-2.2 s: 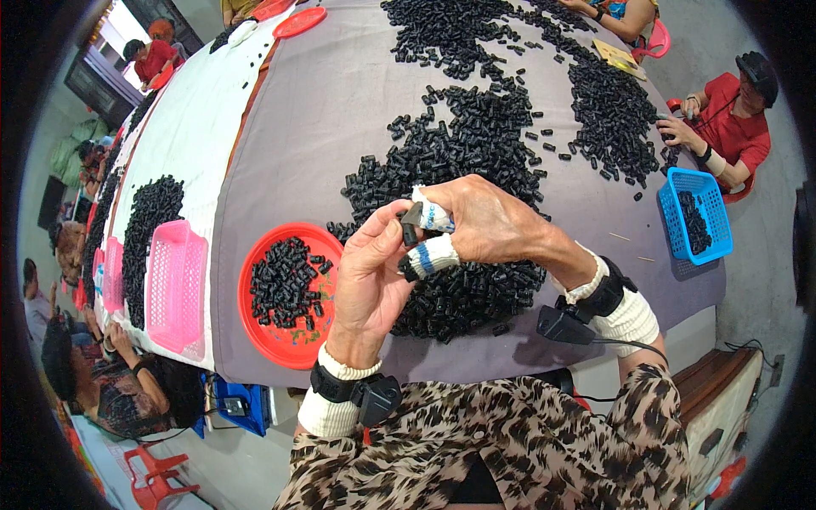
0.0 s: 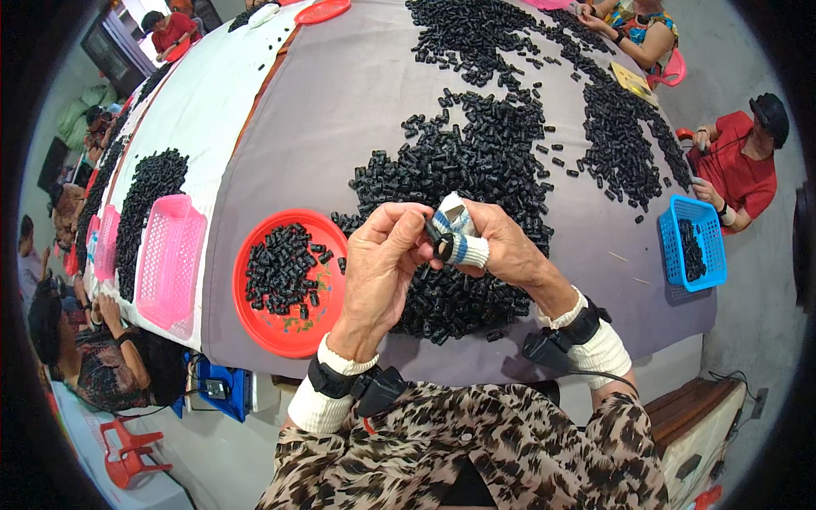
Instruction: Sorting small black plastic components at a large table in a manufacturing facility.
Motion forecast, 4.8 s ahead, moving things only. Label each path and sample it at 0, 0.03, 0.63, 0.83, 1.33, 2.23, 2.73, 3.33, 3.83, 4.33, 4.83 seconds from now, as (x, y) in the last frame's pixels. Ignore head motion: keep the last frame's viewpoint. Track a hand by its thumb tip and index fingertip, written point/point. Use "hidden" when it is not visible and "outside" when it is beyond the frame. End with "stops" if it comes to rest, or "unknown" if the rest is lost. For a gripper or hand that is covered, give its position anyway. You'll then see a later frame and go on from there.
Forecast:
small trimming knife with cloth-wrapped handle: (439, 224) (439, 225) (473, 179) (473, 191) (484, 210) (425, 213) (419, 219) (421, 229) (434, 211) (440, 206) (425, 215)
left hand: (409, 214)/(426, 209) (409, 214)/(426, 209) (287, 242)/(279, 225) (403, 245)/(400, 236) (437, 250)/(440, 233) (386, 226)/(402, 199) (389, 232)/(402, 204) (395, 230)/(409, 209) (397, 222)/(413, 202) (406, 221)/(416, 198) (394, 228)/(405, 202)
right hand: (438, 242)/(434, 238) (438, 242)/(434, 238) (475, 197)/(481, 200) (488, 207)/(481, 208) (493, 223)/(493, 227) (409, 260)/(426, 227) (409, 261)/(423, 229) (412, 264)/(423, 232) (414, 254)/(435, 226) (421, 246)/(442, 219) (416, 254)/(433, 228)

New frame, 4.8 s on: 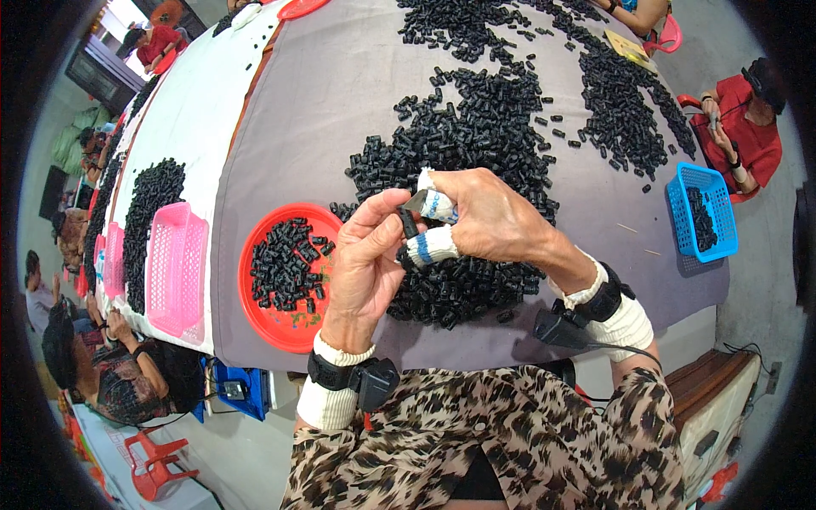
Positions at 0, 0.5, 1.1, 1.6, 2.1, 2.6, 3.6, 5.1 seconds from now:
small trimming knife with cloth-wrapped handle: (421, 201) (420, 211) (423, 213) (421, 210) (423, 213) (427, 211) (427, 203) (418, 218)
right hand: (414, 244)/(430, 214) (416, 252)/(436, 222) (421, 251)/(435, 226) (425, 249)/(432, 219) (424, 248)/(440, 219) (420, 253)/(437, 225) (421, 249)/(433, 218) (416, 259)/(431, 231)

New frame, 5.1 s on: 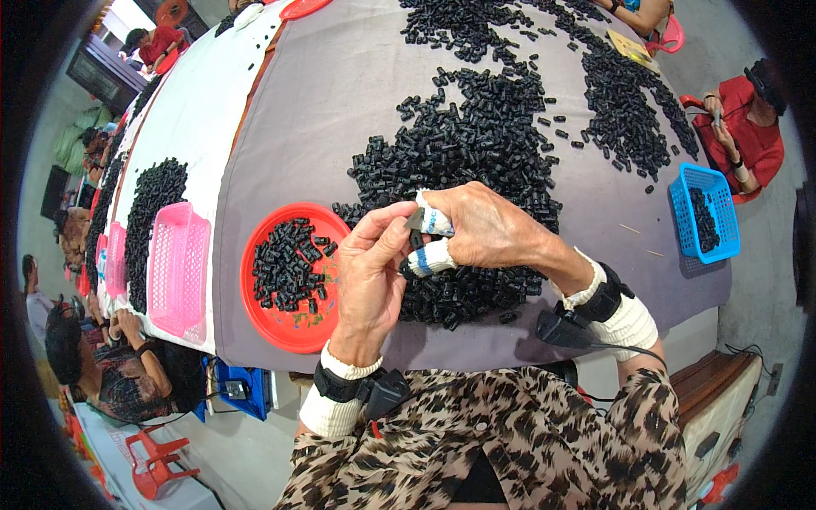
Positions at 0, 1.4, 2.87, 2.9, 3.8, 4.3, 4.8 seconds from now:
small trimming knife with cloth-wrapped handle: (420, 219) (419, 214) (508, 200) (505, 196) (415, 175) (440, 189) (463, 191)
small black plastic component: hidden hidden (465, 219) (461, 210) (385, 188) (410, 202) (418, 196)
left hand: (397, 219)/(408, 204) (394, 217)/(403, 202) (461, 226)/(460, 216) (457, 221)/(456, 213) (371, 200)/(374, 173) (390, 194)/(394, 176) (391, 196)/(394, 171)
right hand: (417, 261)/(433, 233) (413, 253)/(432, 229) (505, 219)/(511, 217) (503, 219)/(509, 216) (407, 208)/(404, 176) (421, 206)/(422, 179) (433, 217)/(434, 179)

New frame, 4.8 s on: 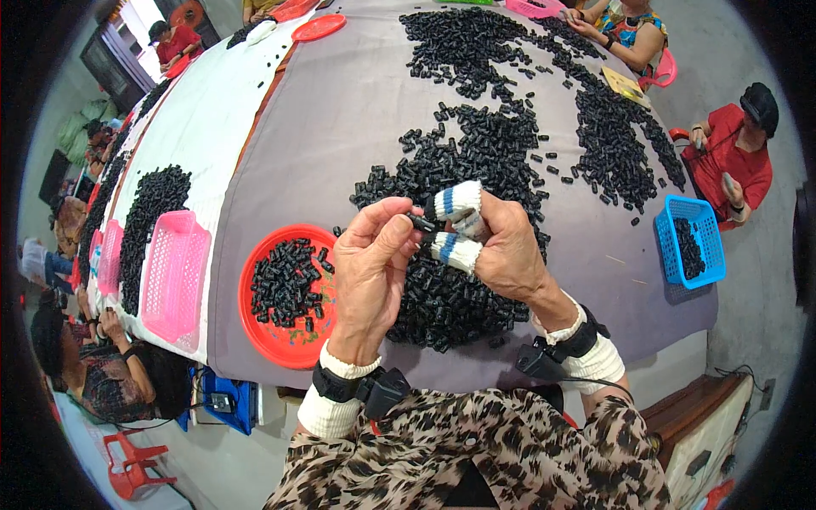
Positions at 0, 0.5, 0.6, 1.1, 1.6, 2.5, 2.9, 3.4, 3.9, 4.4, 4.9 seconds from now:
small trimming knife with cloth-wrapped handle: (462, 221) (439, 219) (439, 219) (430, 230) (432, 235) (438, 225) (442, 224) (434, 235) (430, 241) (438, 223) (431, 231)
small black plastic component: (421, 223) (415, 233) (418, 236) (423, 247) (425, 252) (420, 241) (424, 243) (427, 253) (418, 243) (418, 240) (372, 251)
left hand: (398, 222)/(401, 200) (395, 229)/(407, 203) (396, 230)/(409, 206) (403, 231)/(416, 213) (408, 235)/(420, 216) (409, 241)/(417, 219) (409, 235)/(421, 214) (412, 237)/(422, 219) (404, 234)/(417, 216) (410, 236)/(414, 213) (354, 243)/(364, 227)
right hand: (433, 242)/(436, 209) (420, 257)/(439, 231) (419, 264)/(440, 236) (423, 269)/(433, 237) (426, 270)/(445, 247) (422, 271)/(440, 244) (426, 265)/(444, 241) (428, 275)/(444, 251) (425, 273)/(439, 248) (426, 258)/(438, 237) (421, 266)/(435, 242)

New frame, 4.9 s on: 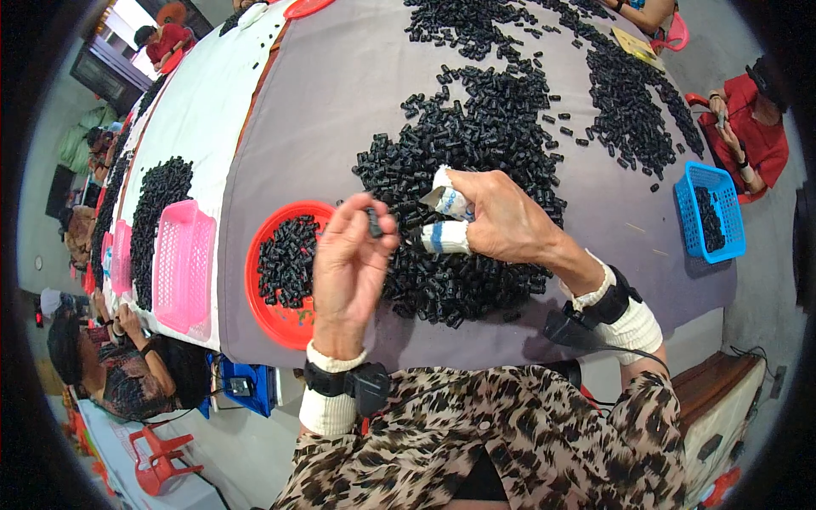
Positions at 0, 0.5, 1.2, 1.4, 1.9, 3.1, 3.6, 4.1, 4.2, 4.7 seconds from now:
small trimming knife with cloth-wrapped handle: (437, 198) (466, 161) (482, 166) (520, 146) hidden (428, 173) (450, 173) (444, 157) (446, 168) (427, 187)
small black plastic component: hidden hidden hidden hidden hidden (397, 189) (407, 188) (403, 199) (399, 197) (411, 207)
left hand: (352, 216)/(363, 197) (454, 238)/(454, 222) (479, 238)/(479, 232) (440, 205)/(440, 201) (422, 228)/(399, 195) (371, 181)/(400, 161) (373, 188)/(398, 168) (390, 204)/(401, 163) (383, 200)/(395, 162) (392, 204)/(403, 170)
right hand: (427, 238)/(443, 209) (462, 182)/(465, 183) (466, 178)/(464, 170) (515, 162)/(499, 159) (546, 213)/(551, 211) (413, 228)/(432, 189) (426, 202)/(442, 179) (427, 201)/(439, 181) (426, 218)/(442, 190) (415, 243)/(435, 210)

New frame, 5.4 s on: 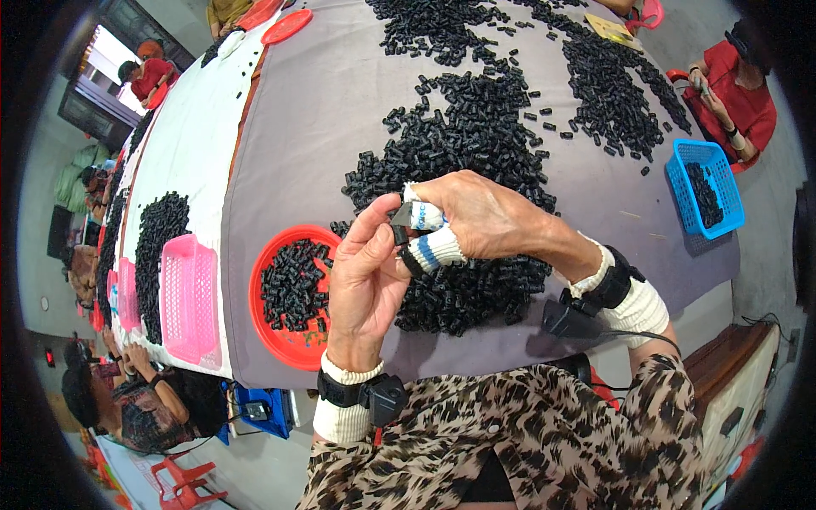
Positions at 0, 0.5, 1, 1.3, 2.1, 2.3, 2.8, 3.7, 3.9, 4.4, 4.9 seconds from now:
small trimming knife with cloth-wrapped handle: (407, 214) (415, 211) (417, 215) (419, 216) (422, 206) (419, 208) (417, 215) (426, 216) (426, 204) (432, 219) (409, 230)
small black plastic component: (399, 232) (403, 231) (412, 235) (413, 235) (405, 227) (407, 230) (412, 238) (412, 238) (408, 237) (409, 246) (397, 249)
left hand: (378, 227)/(391, 195) (383, 231)/(395, 198) (391, 231)/(400, 200) (391, 229)/(402, 199) (389, 223)/(398, 196) (386, 227)/(397, 196) (393, 232)/(401, 203) (393, 235)/(401, 206) (388, 235)/(397, 208) (396, 235)/(404, 218) (374, 232)/(389, 223)
right hand: (410, 260)/(425, 228) (415, 256)/(429, 226) (421, 262)/(435, 230) (421, 258)/(440, 230) (416, 247)/(436, 221) (417, 248)/(432, 222) (422, 258)/(432, 229) (424, 259)/(437, 235) (419, 252)/(435, 226) (427, 248)/(442, 224) (405, 268)/(422, 240)

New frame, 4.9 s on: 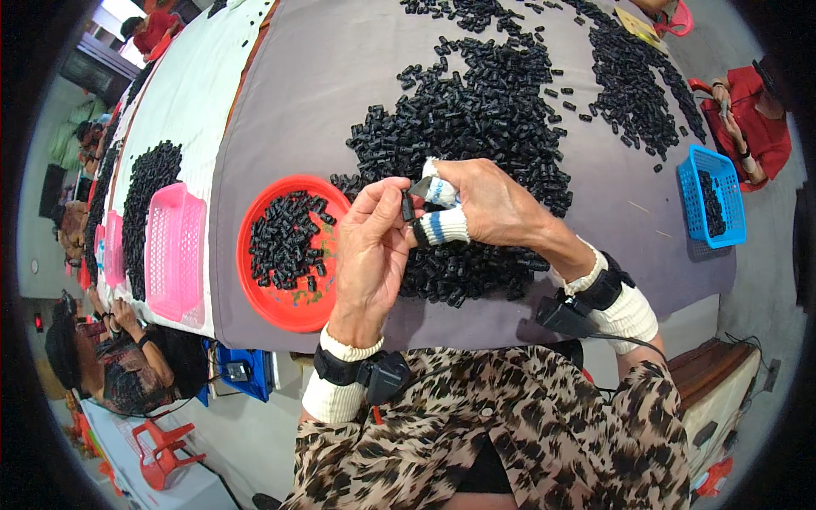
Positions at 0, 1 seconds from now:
small trimming knife with cloth-wrapped handle: (423, 187) (496, 145)
left hand: (384, 186)/(402, 178) (428, 209)/(421, 198)
right hand: (416, 229)/(435, 201) (483, 169)/(496, 168)

